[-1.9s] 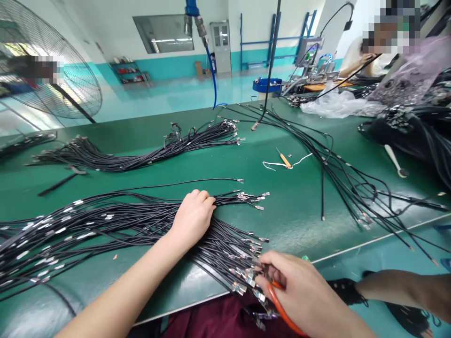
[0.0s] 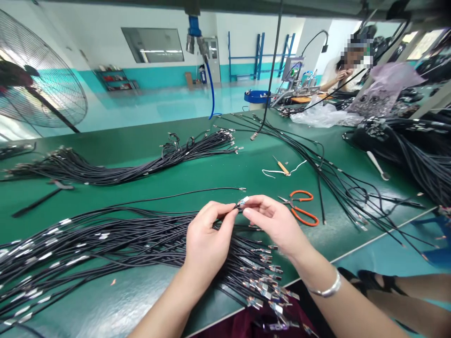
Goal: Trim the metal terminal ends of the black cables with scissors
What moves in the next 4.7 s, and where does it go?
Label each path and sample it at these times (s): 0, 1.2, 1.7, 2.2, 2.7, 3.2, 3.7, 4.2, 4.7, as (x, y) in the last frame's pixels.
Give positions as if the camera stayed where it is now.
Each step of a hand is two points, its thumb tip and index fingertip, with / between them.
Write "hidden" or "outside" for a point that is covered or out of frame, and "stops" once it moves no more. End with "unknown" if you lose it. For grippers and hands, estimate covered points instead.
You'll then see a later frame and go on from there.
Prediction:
thin white and copper wire strip: (284, 173) (284, 173) (284, 173) (284, 173) (275, 164) (241, 195) (233, 208) (244, 213) (251, 217)
black cable with metal terminal: (237, 206) (234, 208) (238, 208) (235, 205) (224, 195) (200, 194) (181, 194) (199, 199) (201, 194)
left hand: (233, 212)/(236, 211) (234, 214)/(233, 215) (240, 212)/(238, 216) (240, 209)/(234, 202) (228, 201)/(226, 200) (210, 192)/(205, 186) (199, 189)/(187, 177) (215, 194)/(206, 182) (221, 196)/(211, 183)
right hand: (243, 212)/(242, 204) (245, 198)/(247, 199) (350, 264)/(361, 278) (361, 284)/(342, 274) (275, 165)/(276, 167) (231, 189)/(232, 194) (235, 218)/(224, 211) (253, 181)/(252, 190) (255, 166)/(257, 184)

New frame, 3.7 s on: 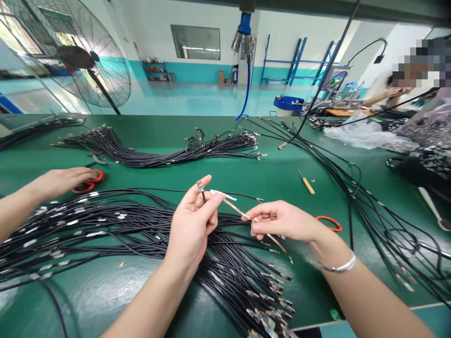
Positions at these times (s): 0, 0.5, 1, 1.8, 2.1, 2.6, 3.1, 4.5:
thin white and copper wire strip: (252, 220) (265, 231) (273, 237) (280, 233) (284, 239) (280, 230) (280, 229) (284, 220)
black cable with metal terminal: (203, 194) (220, 203) (223, 199) (225, 205) (229, 205) (236, 206) (237, 206) (237, 202)
left hand: (223, 194)/(212, 176) (239, 203)/(229, 186) (243, 206)/(234, 189) (238, 208)/(232, 196) (242, 209)/(240, 202) (247, 212)/(246, 205) (247, 213)/(244, 209) (239, 209)/(238, 209)
right hand: (254, 233)/(241, 221) (278, 194)/(275, 204) (282, 178)/(280, 198) (249, 207)/(246, 205) (248, 212)/(245, 211) (251, 214)/(247, 215) (250, 214)/(247, 217) (259, 204)/(258, 202)

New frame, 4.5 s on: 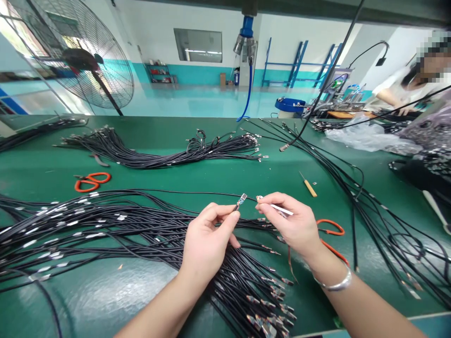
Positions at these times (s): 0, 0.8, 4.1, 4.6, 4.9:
thin white and copper wire strip: (286, 223) (286, 227) (294, 243) (289, 235) (288, 230)
black cable with metal terminal: (238, 205) (251, 212) (254, 218) (259, 213) (245, 202)
left hand: (240, 212)/(239, 212) (249, 220)/(254, 215) (219, 326)/(232, 300) (261, 214)/(263, 218) (247, 206)/(246, 193)

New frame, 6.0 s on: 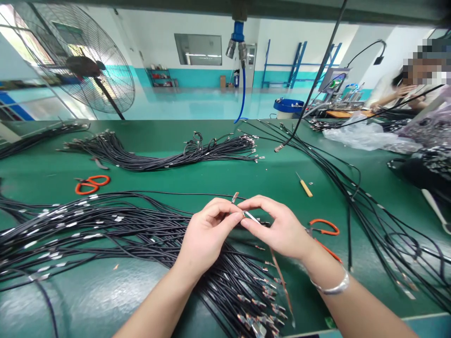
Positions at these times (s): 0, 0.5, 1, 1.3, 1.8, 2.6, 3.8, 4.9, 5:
thin white and copper wire strip: (271, 248) (276, 265) (266, 275) (273, 249) (278, 242) (280, 243) (284, 248) (288, 247) (289, 246)
black cable with metal terminal: (233, 200) (227, 201) (229, 201) (233, 204) (240, 209) stops
left hand: (242, 215)/(242, 216) (232, 208)/(226, 197) (230, 208)/(225, 194) (236, 208)/(235, 206) (238, 218)/(239, 219) (238, 219)/(244, 214) (241, 211)/(237, 216) (238, 212)/(240, 222) (237, 211)/(240, 223)
right hand: (244, 221)/(239, 210) (248, 211)/(243, 212) (241, 220)/(233, 220) (244, 214)/(246, 213) (245, 216)/(249, 222) (245, 213)/(249, 219) (243, 214)/(244, 219) (241, 211)/(242, 215) (241, 211)/(242, 215)

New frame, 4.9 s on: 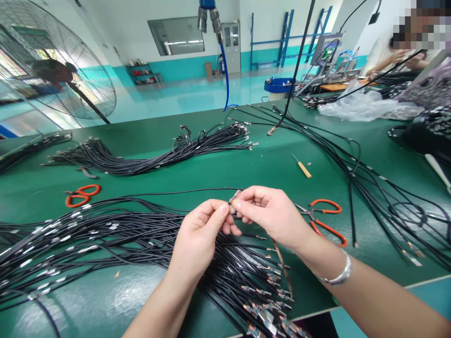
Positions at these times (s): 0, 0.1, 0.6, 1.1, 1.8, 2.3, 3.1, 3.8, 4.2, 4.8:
orange-handled scissors: (321, 218) (321, 218) (321, 218) (321, 218) (321, 218) (321, 218) (325, 231) (298, 240) (303, 251) (340, 335)
thin white and copper wire strip: (276, 246) (276, 246) (271, 247) (252, 242) (362, 166) (323, 145) (346, 169) stops
black cable with metal terminal: (232, 201) (232, 201) (229, 203) (227, 213) (256, 217) (264, 222) (259, 217) (265, 225) (270, 233) (261, 244)
left hand: (229, 206)/(233, 216) (229, 205)/(233, 217) (230, 204)/(226, 230) (232, 215)/(218, 241) (252, 225)/(262, 219) (256, 228)/(262, 224) (255, 225)/(260, 220) (259, 230)/(266, 228) (266, 238)/(269, 235) (255, 248)/(267, 249)
right hand: (232, 204)/(235, 209) (232, 204)/(235, 209) (230, 208)/(231, 207) (229, 213)/(230, 215) (392, 106)/(390, 102) (316, 146)/(318, 146) (326, 229)/(318, 215) (274, 226)/(276, 211) (272, 232)/(275, 220) (308, 277)/(292, 271)

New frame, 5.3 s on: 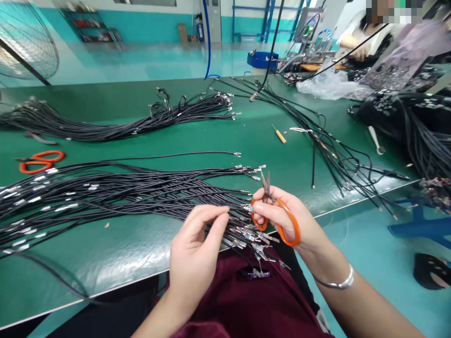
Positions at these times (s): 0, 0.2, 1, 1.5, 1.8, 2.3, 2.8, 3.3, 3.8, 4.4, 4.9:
orange-handled scissors: (275, 211) (278, 223) (289, 249) (271, 260) (271, 262) (271, 264) (288, 246) (288, 224) (294, 248) (302, 236) (292, 197)
black cable with metal terminal: (243, 208) (249, 220) (252, 232) (241, 241) (242, 243) (241, 243) (245, 240) (251, 220) (251, 219) (250, 216) (249, 193)
left hand: (227, 217)/(231, 211) (247, 224)/(247, 223) (252, 231)/(251, 234) (246, 244)/(245, 248) (244, 246)/(243, 253) (245, 248)/(244, 254) (245, 242)/(242, 245) (246, 219)/(247, 221) (247, 214)/(248, 219) (248, 215)/(249, 214) (243, 210)/(252, 196)
right hand: (254, 205)/(255, 199) (255, 215)/(256, 207) (261, 249)/(260, 239) (253, 265)/(254, 252) (254, 265)/(255, 253) (252, 265)/(253, 256) (260, 243)/(260, 233) (259, 221)/(258, 214) (268, 249)/(264, 265) (267, 244)/(264, 237) (254, 194)/(258, 186)

